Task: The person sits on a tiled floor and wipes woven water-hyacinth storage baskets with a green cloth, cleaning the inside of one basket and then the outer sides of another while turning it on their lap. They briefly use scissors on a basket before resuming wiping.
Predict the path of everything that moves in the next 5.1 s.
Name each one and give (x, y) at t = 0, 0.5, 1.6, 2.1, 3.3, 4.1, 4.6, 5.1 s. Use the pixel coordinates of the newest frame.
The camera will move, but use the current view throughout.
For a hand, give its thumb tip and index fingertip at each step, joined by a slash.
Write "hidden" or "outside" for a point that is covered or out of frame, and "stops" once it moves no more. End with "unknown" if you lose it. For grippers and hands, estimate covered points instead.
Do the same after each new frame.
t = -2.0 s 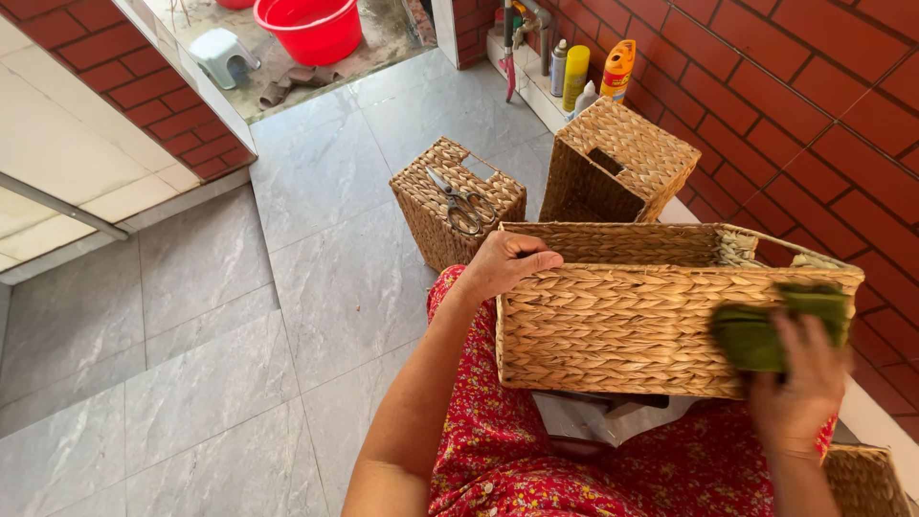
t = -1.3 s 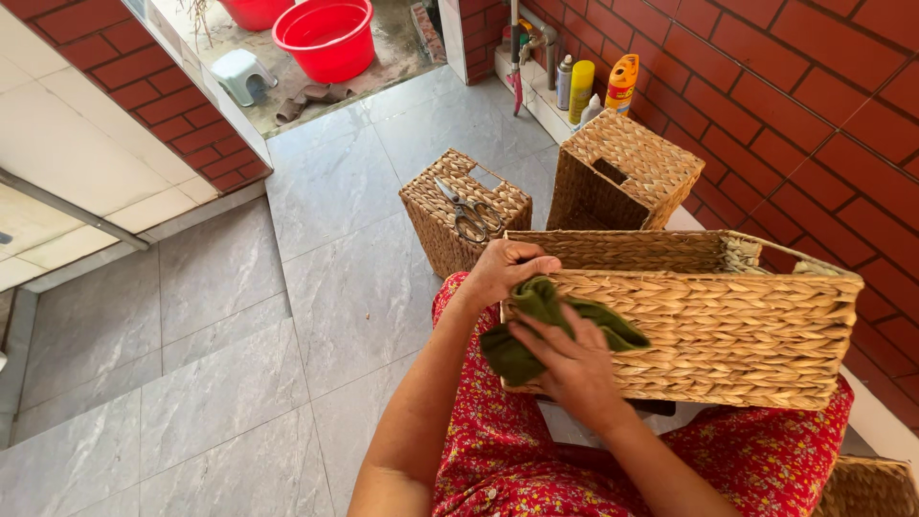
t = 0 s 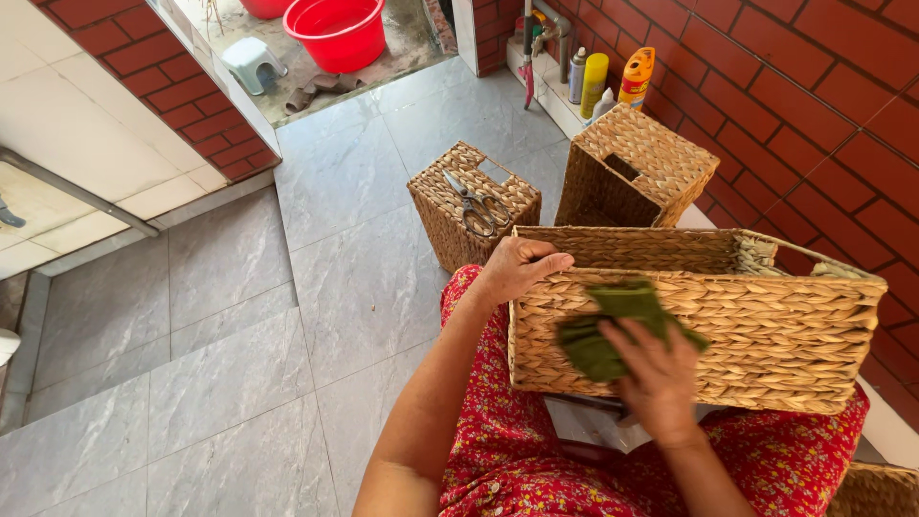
green cloth: (623, 329) (793, 333) (760, 339) (587, 369) (639, 361) (554, 344) (830, 337) (607, 321)
right hand: (623, 371)/(612, 328) (753, 359)/(774, 320) (728, 366)/(744, 324) (601, 406)/(572, 374) (641, 401)/(629, 357) (535, 383)/(515, 343) (799, 362)/(817, 322) (589, 351)/(582, 303)

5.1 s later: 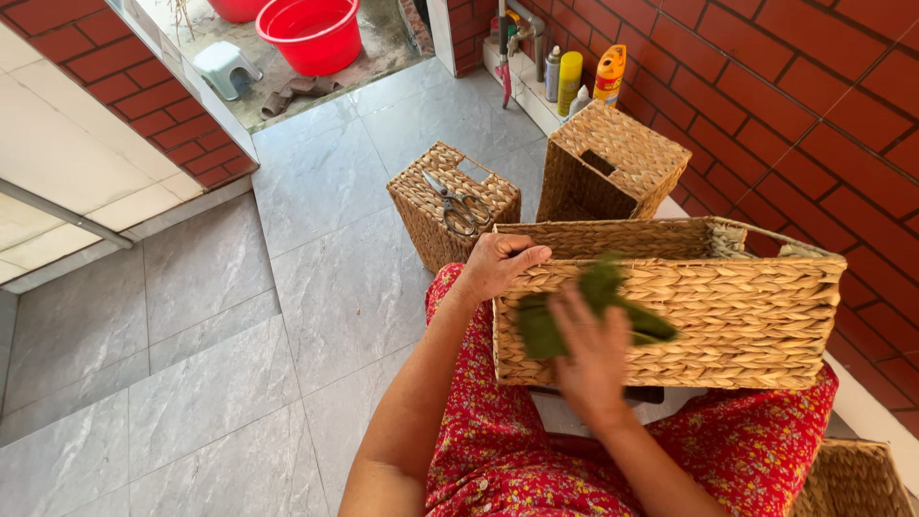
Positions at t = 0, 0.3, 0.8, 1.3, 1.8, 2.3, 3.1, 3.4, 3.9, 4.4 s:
green cloth: (589, 314) (576, 307) (808, 313) (544, 313) (831, 314) (554, 352) (732, 354) (541, 368) (749, 337) (552, 317)
right hand: (573, 344)/(564, 298) (584, 343)/(572, 302) (767, 336)/(790, 298) (536, 352)/(511, 311) (804, 340)/(818, 304) (548, 385)/(518, 347) (703, 384)/(703, 344) (542, 410)/(509, 376) (735, 373)/(737, 334) (540, 361)/(521, 317)

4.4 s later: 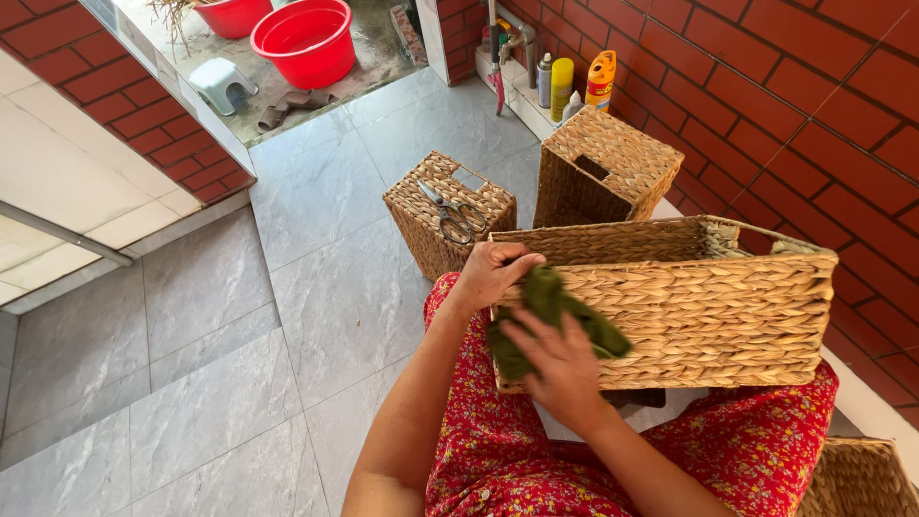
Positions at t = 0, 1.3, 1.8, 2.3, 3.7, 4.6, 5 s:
green cloth: (551, 323) (580, 315) (781, 305) (543, 361) (550, 378) (710, 324) (686, 331)
left hand: (539, 258)/(523, 267) (545, 266)/(522, 274) (551, 265)/(535, 271) (543, 268)/(532, 273) (546, 270)/(531, 277) (548, 270)/(540, 273) (550, 270)/(540, 275)
right hand: (541, 367)/(520, 323) (588, 355)/(575, 316) (755, 337)/(760, 307) (539, 393)/(508, 367) (576, 411)/(549, 381) (734, 338)/(770, 296) (688, 348)/(714, 311)

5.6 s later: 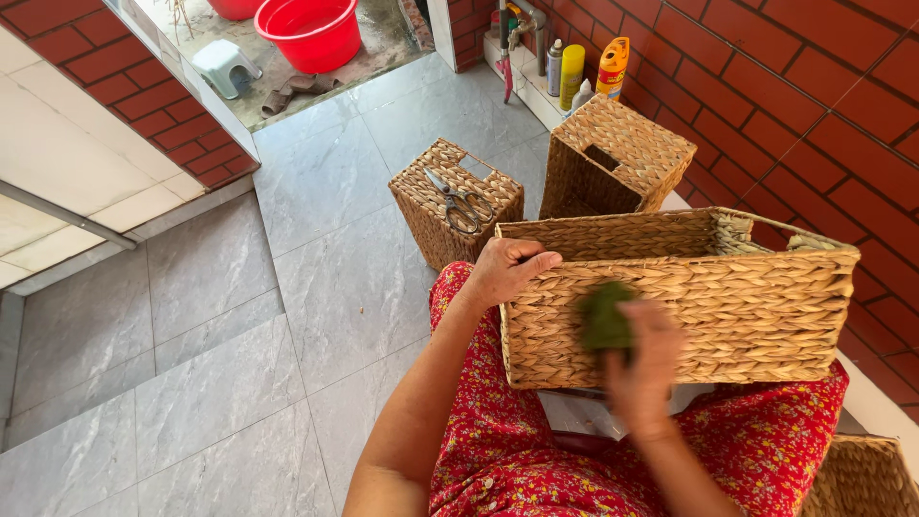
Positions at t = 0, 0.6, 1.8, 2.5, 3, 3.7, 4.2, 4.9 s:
green cloth: (607, 320) (761, 319) (769, 326) (564, 372) (760, 340) (650, 311) (696, 289) (752, 309)
right hand: (617, 351)/(626, 310) (766, 338)/(780, 305) (757, 342)/(771, 318) (563, 396)/(544, 367) (758, 361)/(772, 338) (655, 333)/(660, 298) (702, 308)/(706, 280) (777, 322)/(790, 288)

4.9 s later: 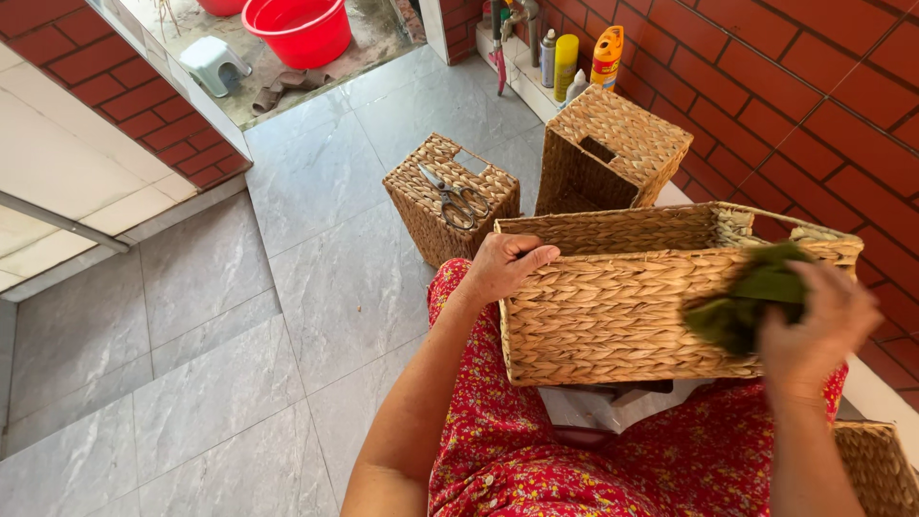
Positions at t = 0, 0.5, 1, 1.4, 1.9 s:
green cloth: (751, 299) (651, 308) (684, 320) (781, 330) (600, 335)
right hand: (775, 311)/(789, 277) (650, 332)/(655, 298) (709, 339)/(711, 302) (775, 356)/(819, 321) (601, 362)/(600, 330)

